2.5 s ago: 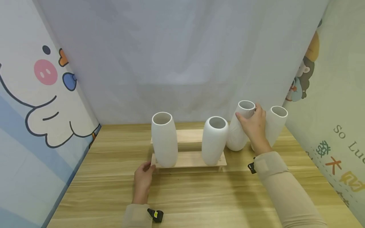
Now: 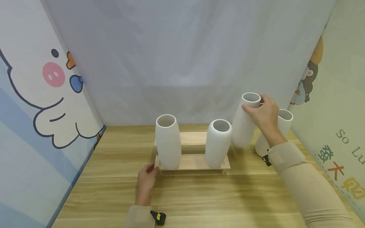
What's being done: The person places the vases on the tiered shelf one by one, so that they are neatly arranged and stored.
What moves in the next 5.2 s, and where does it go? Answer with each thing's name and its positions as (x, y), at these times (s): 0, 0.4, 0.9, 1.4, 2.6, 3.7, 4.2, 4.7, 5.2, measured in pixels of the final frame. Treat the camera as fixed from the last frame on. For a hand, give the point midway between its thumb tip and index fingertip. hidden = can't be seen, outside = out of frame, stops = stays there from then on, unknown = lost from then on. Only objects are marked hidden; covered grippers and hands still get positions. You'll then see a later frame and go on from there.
tall white textured vase: (245, 121) (245, 116) (241, 110) (236, 103) (205, 103) (184, 109) (177, 109) (172, 110) (170, 111)
right hand: (243, 103) (244, 97) (240, 89) (234, 82) (204, 84) (179, 89) (172, 90) (167, 91) (164, 91)

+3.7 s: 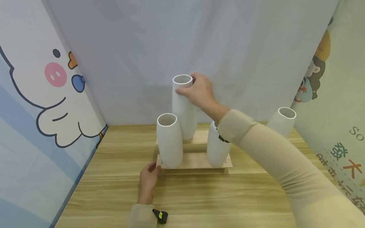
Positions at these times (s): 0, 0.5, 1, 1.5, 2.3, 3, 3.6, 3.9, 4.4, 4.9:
tall white textured vase: (184, 108) (177, 108) (172, 109) stops
right hand: (180, 88) (173, 88) (167, 90) (165, 89) (165, 89) (166, 87) (170, 84) (174, 84) (184, 87) (193, 88)

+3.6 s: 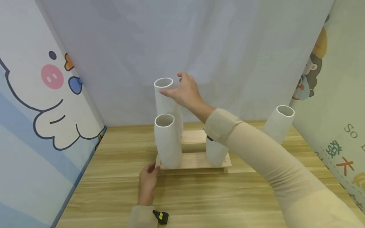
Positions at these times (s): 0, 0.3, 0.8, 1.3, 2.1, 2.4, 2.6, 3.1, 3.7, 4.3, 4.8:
right hand: (168, 84) (173, 84) (183, 87) (191, 88) (203, 88) (209, 89) (213, 90) (222, 94) (234, 100) (247, 103) (258, 107)

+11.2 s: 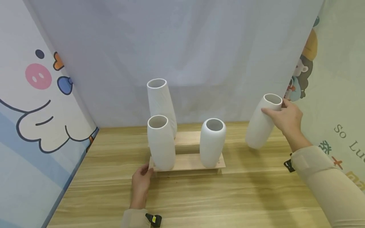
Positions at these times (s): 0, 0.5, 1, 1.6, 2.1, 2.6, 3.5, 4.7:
smooth white vase: (263, 122) (259, 118) (255, 114) (247, 109) (240, 107) (232, 107) (220, 108) (212, 110)
right hand: (263, 105) (259, 101) (254, 98) (246, 91) (239, 89) (232, 87) (218, 91) (209, 94)

